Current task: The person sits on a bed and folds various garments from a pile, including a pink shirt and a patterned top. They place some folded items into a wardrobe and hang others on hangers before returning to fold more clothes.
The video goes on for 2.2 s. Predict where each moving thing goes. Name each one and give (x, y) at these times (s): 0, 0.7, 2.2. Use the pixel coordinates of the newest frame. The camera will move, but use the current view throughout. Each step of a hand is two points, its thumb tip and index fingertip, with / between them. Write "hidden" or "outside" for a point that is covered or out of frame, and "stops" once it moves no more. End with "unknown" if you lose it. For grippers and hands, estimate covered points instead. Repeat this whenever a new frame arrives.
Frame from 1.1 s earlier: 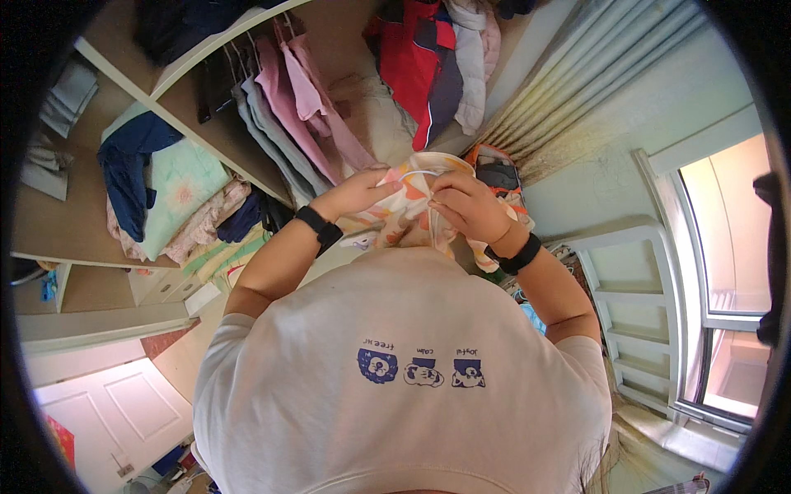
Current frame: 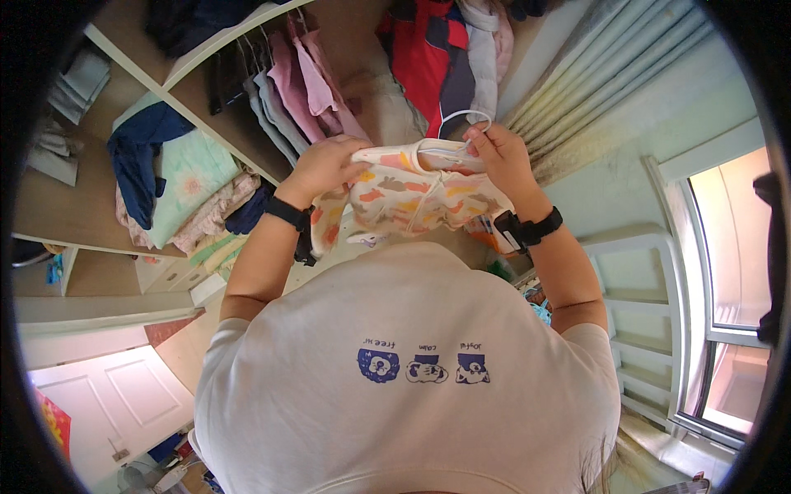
white top with orange and pink pattern: (408, 198) (419, 202) (416, 59)
white clothes hanger: (445, 138) (471, 172) hidden
left hand: (366, 160)/(370, 150) (398, 169)/(403, 164) (313, 189)/(312, 185)
right hand: (470, 133)/(466, 139) (474, 172)/(469, 168) (421, 16)/(418, 18)

